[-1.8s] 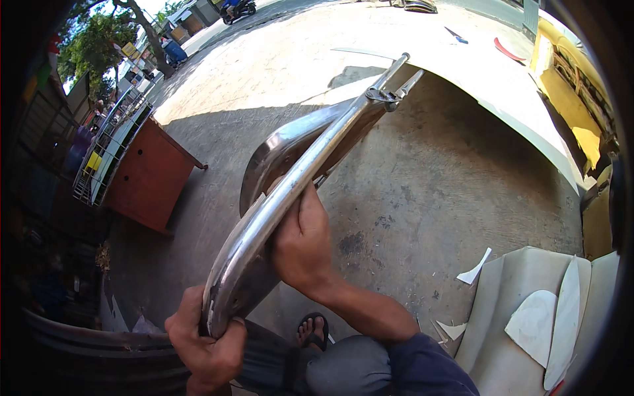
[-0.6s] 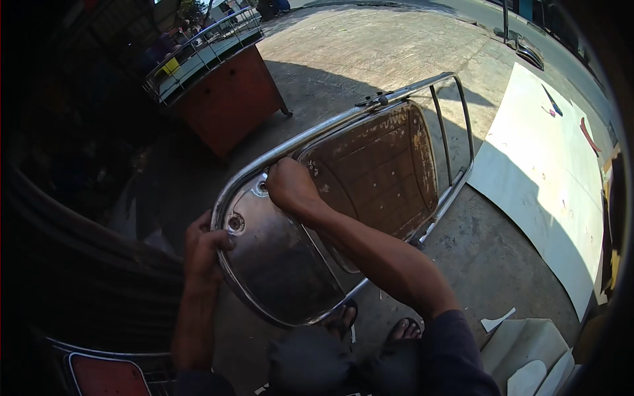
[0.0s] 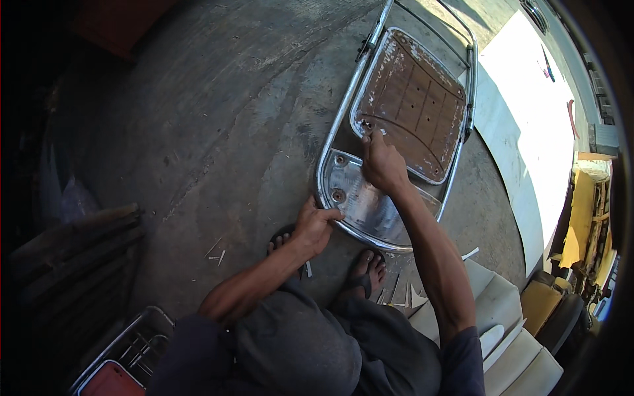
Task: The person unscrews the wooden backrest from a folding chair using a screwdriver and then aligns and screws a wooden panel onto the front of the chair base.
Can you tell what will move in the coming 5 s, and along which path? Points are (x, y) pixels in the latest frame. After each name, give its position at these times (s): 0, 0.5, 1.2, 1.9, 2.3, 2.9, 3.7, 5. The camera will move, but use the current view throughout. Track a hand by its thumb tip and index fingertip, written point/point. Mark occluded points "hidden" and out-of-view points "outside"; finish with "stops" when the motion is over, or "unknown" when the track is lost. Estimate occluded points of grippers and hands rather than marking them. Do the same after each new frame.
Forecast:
chrome folding chair with rusty seat and white back panel: (404, 129) (401, 131) (399, 132) (397, 134) (400, 138) (401, 137) (418, 146) (413, 132)
yellow-handled screwdriver: hidden (378, 300) (378, 300) (378, 300) (378, 300) (378, 300) (384, 301) (401, 282)
left hand: (343, 214)/(339, 193) (346, 219)/(347, 203) (363, 232)/(356, 201) (366, 240)/(357, 206) (366, 238)/(357, 208) (366, 239)/(358, 210) (359, 236)/(358, 205) (365, 224)/(357, 208)
right hand: (368, 138)/(375, 142) (372, 151)/(379, 154) (370, 227)/(372, 220) (367, 234)/(367, 223) (364, 238)/(366, 225) (361, 230)/(368, 224) (382, 299)/(392, 296) (412, 306)/(418, 282)

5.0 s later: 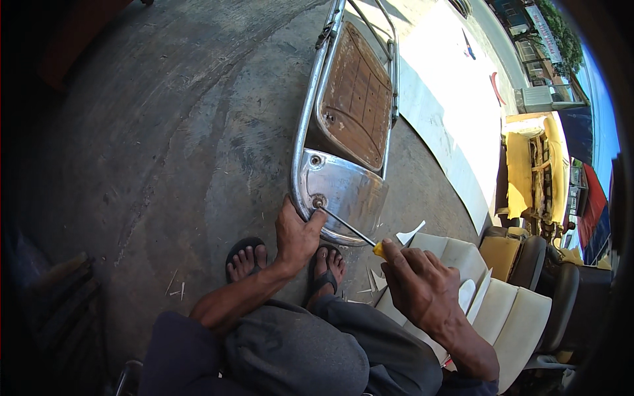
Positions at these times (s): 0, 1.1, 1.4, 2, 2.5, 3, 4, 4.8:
chrome folding chair with rusty seat and white back panel: (351, 117) (349, 119) (363, 117) (371, 114) (368, 111) (369, 112) (362, 123) (360, 119)
yellow-handled screwdriver: (374, 246) (370, 238) (374, 233) hidden hidden hidden (374, 236) (363, 226)
right hand: (392, 270)/(390, 241) (391, 265)/(388, 236) (381, 264)/(382, 232) (361, 253)/(364, 235) (365, 266)/(367, 239) (368, 256)/(372, 230) (390, 263)/(392, 240) (389, 258)/(391, 245)

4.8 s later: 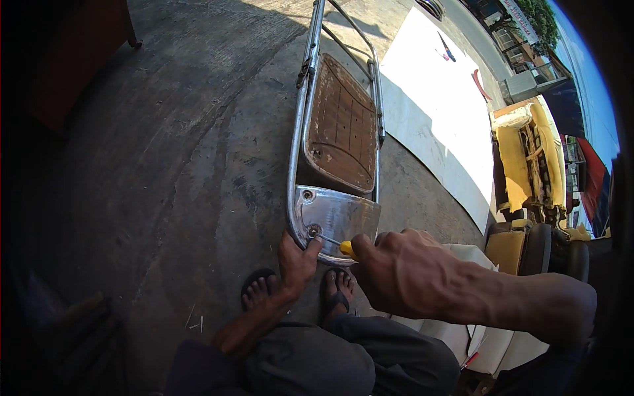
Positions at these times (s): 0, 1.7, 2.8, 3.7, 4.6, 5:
chrome folding chair with rusty seat and white back panel: (339, 147) (315, 142) (329, 145) (324, 143) (334, 135) (330, 139)
yellow-handled screwdriver: (344, 247) (304, 219) (289, 236) (278, 238) (274, 232) (278, 231)
left hand: (316, 238)/(306, 226) (286, 240)/(281, 245) (297, 236)/(297, 234) (284, 248)/(279, 235) (264, 230)/(257, 224) (281, 240)/(283, 231)
right hand: (367, 271)/(371, 259) (303, 244)/(296, 221) (285, 265)/(281, 250) (274, 258)/(273, 241) (258, 253)/(240, 235) (271, 244)/(275, 227)

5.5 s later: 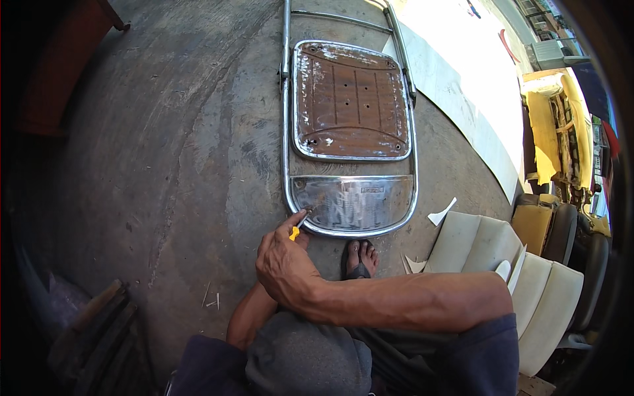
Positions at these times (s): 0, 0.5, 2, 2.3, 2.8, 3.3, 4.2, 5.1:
chrome folding chair with rusty seat and white back panel: (351, 119) (344, 119) (347, 117) (337, 116) (330, 122) (332, 124) (328, 121) (336, 123)
yellow-handled screwdriver: (295, 231) (310, 244) (439, 224) (428, 222) (416, 210) (408, 225) (405, 240) (420, 222)
left hand: (296, 233)/(288, 217) (298, 217)/(306, 212) (362, 195)/(350, 184) (348, 203)/(338, 190) (353, 212)/(343, 206) (355, 215)/(341, 209) (358, 211)/(346, 211) (361, 210)/(349, 211)
right hand: (350, 243)/(361, 242) (311, 257)/(323, 235) (422, 235)/(417, 231) (417, 237)/(414, 231) (415, 228)/(410, 220) (406, 241)/(398, 233) (397, 251)/(395, 234) (408, 227)/(404, 216)

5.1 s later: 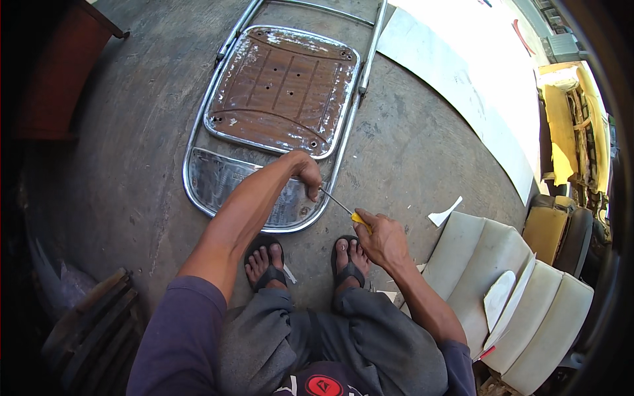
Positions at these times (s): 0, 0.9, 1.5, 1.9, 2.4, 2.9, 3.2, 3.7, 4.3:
chrome folding chair with rusty seat and white back panel: (279, 107) (278, 107) (277, 109) (277, 107) (268, 104) (293, 109) (325, 113) (323, 80) (397, 94)
yellow-handled screwdriver: (355, 216) (360, 211) (354, 209) (359, 207) (393, 199) (411, 236) (419, 264) (420, 249) (420, 249)
left hand: (314, 204)/(303, 205) (315, 204)/(304, 205) (313, 203)/(300, 206) (317, 204)/(306, 205) (254, 132)/(250, 126) (215, 162)/(225, 174) (266, 182)/(279, 182) (233, 140)/(230, 135) (333, 189)/(345, 184)
right hand: (359, 225)/(359, 212) (366, 220)/(361, 213) (367, 221)/(364, 200) (368, 210)/(367, 193) (385, 212)/(395, 212) (403, 245)/(408, 252) (422, 263)/(431, 260) (351, 246)/(351, 230) (414, 284)/(410, 281)

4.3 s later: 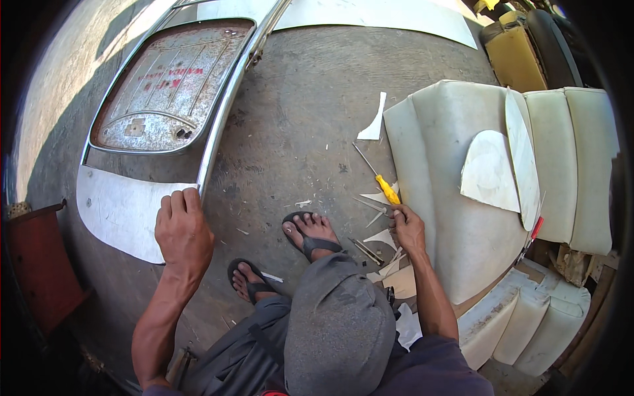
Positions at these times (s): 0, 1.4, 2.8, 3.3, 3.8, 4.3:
chrome folding chair with rusty seat and white back panel: (163, 109) (213, 124) (251, 127) (255, 125) (261, 124) (260, 119)
metal utility knife: (384, 209) (339, 178) (309, 167) (310, 164) (317, 163) hidden
left hand: (193, 209)/(193, 200) (291, 213)/(280, 195) (308, 158)/(312, 155) (313, 157)/(317, 155) (319, 155)/(321, 157) (322, 154)/(321, 155)
right hand: (396, 212)/(393, 210) (341, 187)/(343, 179) (306, 178)/(317, 173) (309, 174)/(319, 168) (313, 178)/(326, 167) (314, 174)/(326, 164)

